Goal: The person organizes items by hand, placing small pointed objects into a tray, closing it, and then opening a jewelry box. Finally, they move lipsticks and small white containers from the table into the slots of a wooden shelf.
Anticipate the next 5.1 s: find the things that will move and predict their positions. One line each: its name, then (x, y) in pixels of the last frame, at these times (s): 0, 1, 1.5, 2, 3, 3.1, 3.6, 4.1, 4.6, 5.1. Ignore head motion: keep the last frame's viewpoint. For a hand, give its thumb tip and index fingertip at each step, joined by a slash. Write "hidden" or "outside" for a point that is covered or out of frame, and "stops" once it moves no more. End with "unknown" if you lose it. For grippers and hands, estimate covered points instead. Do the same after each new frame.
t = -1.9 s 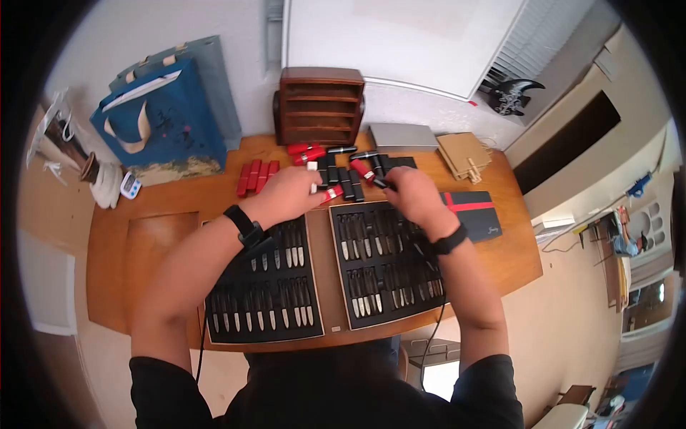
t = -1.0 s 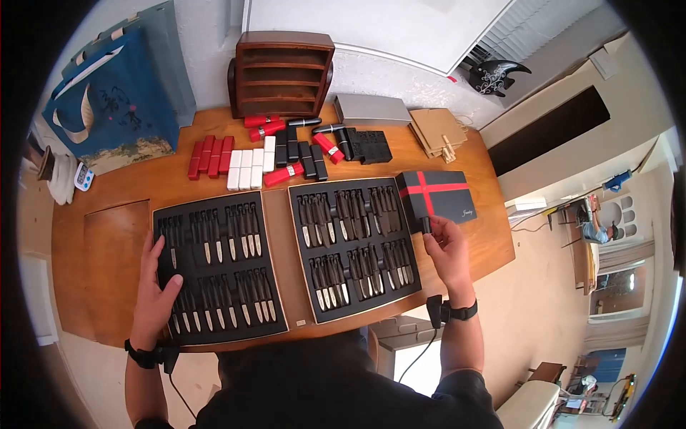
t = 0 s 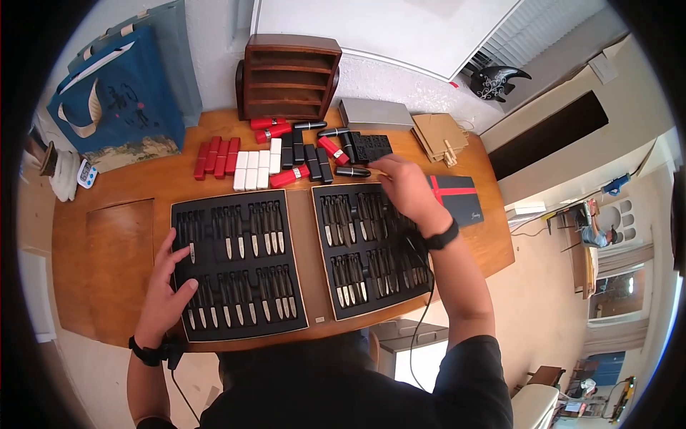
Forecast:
bunch of dark silver-tipped pencils: hidden (359, 213) (360, 211) (274, 136) (286, 149) stops
small bunch of dark silver-tipped pencils: hidden hidden hidden hidden (381, 272) (381, 272) (377, 269) (377, 234) (263, 154) (265, 164)
left hand: (190, 285)/(189, 250) (191, 259)/(186, 235) (205, 243)/(200, 210) (211, 253)/(207, 217) (203, 251)/(209, 219) stops
right hand: (377, 179)/(371, 168) (342, 224)/(356, 198) (356, 221)/(346, 198) (284, 148)/(267, 138) (407, 276)/(424, 258) (388, 280)/(421, 258) (353, 284)/(364, 255) (375, 251)/(372, 226) (275, 158)/(259, 145) (382, 186)/(381, 161)

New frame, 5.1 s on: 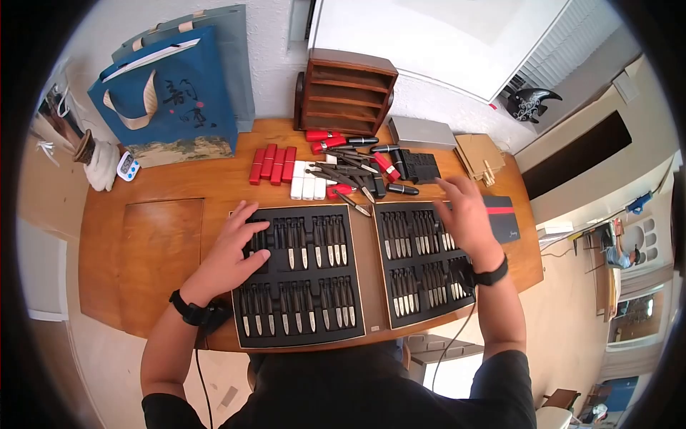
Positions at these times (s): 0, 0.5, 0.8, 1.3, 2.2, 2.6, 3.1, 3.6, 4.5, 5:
dark silver-tipped pencil: (354, 204) (354, 204) (354, 204) (359, 206) (346, 212) (350, 207) (347, 207) (347, 241) (331, 245) (329, 243)
left hand: (264, 257)/(266, 226) (259, 270)/(266, 243) (255, 269)/(264, 244) (255, 244)/(261, 229) (327, 210)/(333, 194) (327, 196)/(333, 197) (325, 193)/(329, 200) (299, 212)/(299, 209) (303, 255)/(325, 240) (295, 260)/(325, 256)
right hand: (440, 203)/(440, 180) (472, 234)/(478, 209) (475, 239)/(480, 218) (382, 229)/(386, 220) (365, 220)/(365, 215) (361, 217)/(358, 209) (364, 216)/(357, 210) (355, 253)/(356, 249) (332, 268)/(336, 260) (375, 204)/(379, 199)

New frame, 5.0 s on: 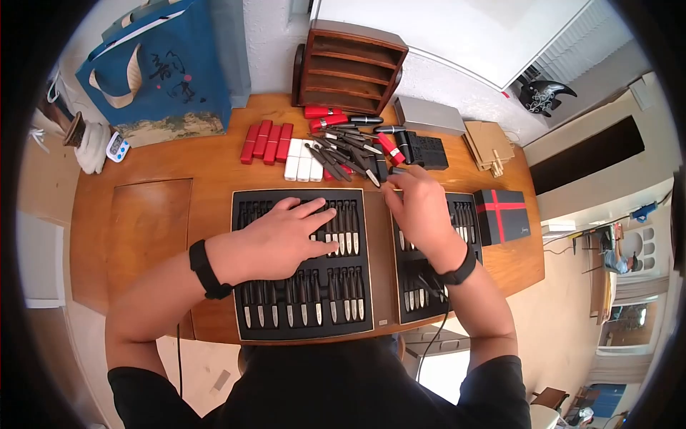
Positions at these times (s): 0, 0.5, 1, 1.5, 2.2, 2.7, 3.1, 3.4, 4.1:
dark silver-tipped pencil: (367, 172) (367, 168) (372, 281) (347, 296) (327, 302) stops
dark silver-tipped pencil: hidden hidden hidden hidden (328, 166) (316, 162) (314, 191) (320, 293) (308, 302)
left hand: (298, 250)/(331, 246) (296, 255)/(330, 246) (286, 274)/(310, 262) (308, 301)/(337, 288) (306, 304)/(334, 290) (279, 284)/(302, 271) (261, 267)/(273, 256) (276, 285)/(289, 275) (284, 301)/(306, 287)
right hand: (388, 190)/(392, 185) (376, 179)/(383, 181) (386, 294)/(384, 284) (351, 314)/(349, 304) (347, 330)/(346, 310) (341, 178)/(343, 174) (346, 201)/(345, 198) (348, 309)/(342, 298) (321, 326)/(319, 320)

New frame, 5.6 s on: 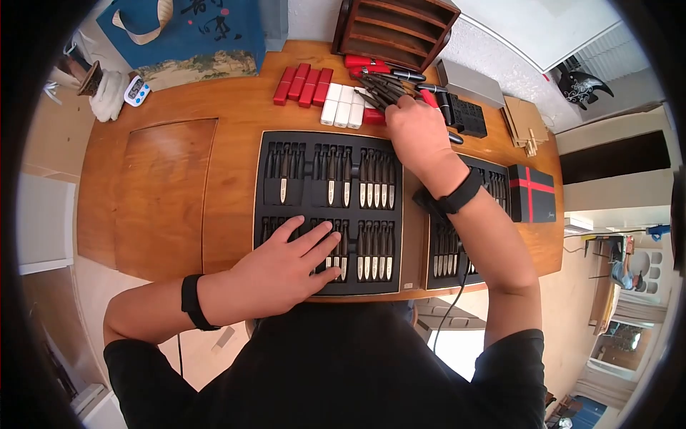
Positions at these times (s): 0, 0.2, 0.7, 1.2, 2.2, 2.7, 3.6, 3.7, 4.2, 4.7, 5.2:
dark silver-tipped pencil: (376, 103) (375, 103) (346, 253) (323, 256) stops
dark silver-tipped pencil: hidden hidden hidden hidden (390, 101) (355, 158) (312, 168) (306, 173) (312, 183) stops
left hand: (301, 288)/(334, 270) (295, 280)/(329, 266) (282, 248)/(304, 232) (290, 262)/(318, 246) (275, 243)/(298, 235) (269, 203)/(286, 194) (285, 178)/(308, 163) (287, 185)/(312, 168) (290, 193)/(317, 177) (275, 200)/(310, 198) (279, 205)/(312, 199)
right hand: (400, 125)/(397, 123) (402, 124)/(401, 118) (360, 269)/(355, 258) (322, 299)/(333, 285) (404, 126)/(401, 119) (372, 161)/(369, 153) (338, 200)/(336, 196) (327, 204)/(328, 196) (330, 193)/(334, 184) (403, 111)/(405, 110) (405, 109)/(406, 107)

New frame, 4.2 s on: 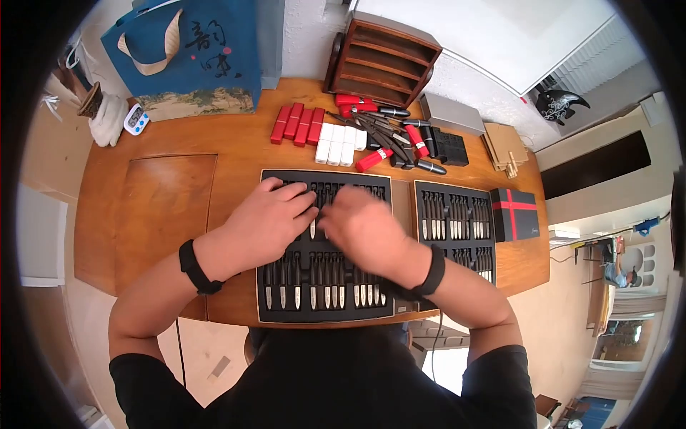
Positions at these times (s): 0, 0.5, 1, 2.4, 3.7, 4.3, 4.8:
dark silver-tipped pencil: hidden (376, 132) (383, 130) (322, 214) (326, 226) stops
dark silver-tipped pencil: hidden hidden hidden hidden (391, 137) (361, 211) (340, 209)
left hand: (289, 228)/(314, 213) (276, 235)/(308, 233) (280, 239)/(310, 233) (291, 227)/(317, 211) (286, 224)/(317, 211) (286, 224)/(317, 212) (295, 222)/(328, 205)
right hand: (327, 228)/(330, 220) (390, 147)/(391, 146) (392, 146)/(393, 144) (318, 259)/(331, 250) (403, 151)/(403, 147) (363, 219)/(358, 205) (350, 236)/(345, 223)

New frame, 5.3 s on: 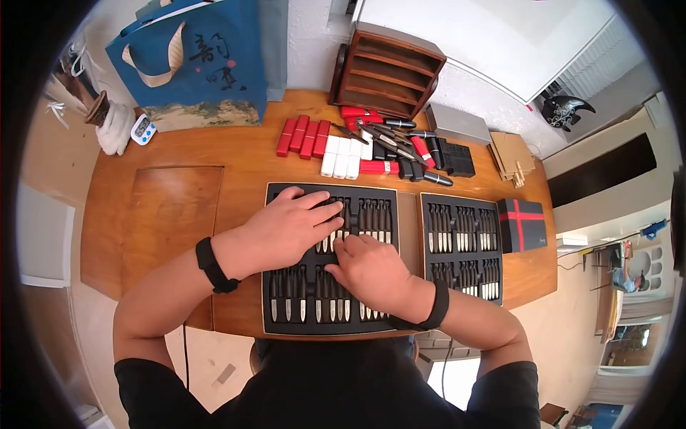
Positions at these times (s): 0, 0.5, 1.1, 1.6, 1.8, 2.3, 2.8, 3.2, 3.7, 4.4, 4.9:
dark silver-tipped pencil: hidden (389, 145) (380, 180) (369, 221) (360, 223) (327, 217) (298, 225) (302, 223) (298, 228) stops
dark silver-tipped pencil: (349, 133) (349, 133) (349, 133) (349, 133) (349, 133) (349, 133) (349, 133) (349, 133) (350, 134) (322, 177) (302, 216)
left hand: (310, 234)/(336, 221) (310, 235)/(336, 225) (312, 216)/(335, 196) (344, 225)/(349, 218) (334, 223)/(339, 216) (277, 206)/(285, 197) (275, 236)/(300, 220) (280, 239)/(299, 221) (268, 251)/(298, 244) (265, 239)/(290, 224) (275, 220)/(295, 205)
right hand: (332, 271)/(338, 250) (405, 156)/(405, 149) (402, 189)/(404, 185) (386, 227)/(387, 220) (380, 231)/(379, 222) (340, 234)/(341, 229) (308, 256)/(309, 251) (299, 271)/(312, 259) (371, 146)/(372, 144) (348, 199)/(354, 200) (320, 248)/(320, 243)

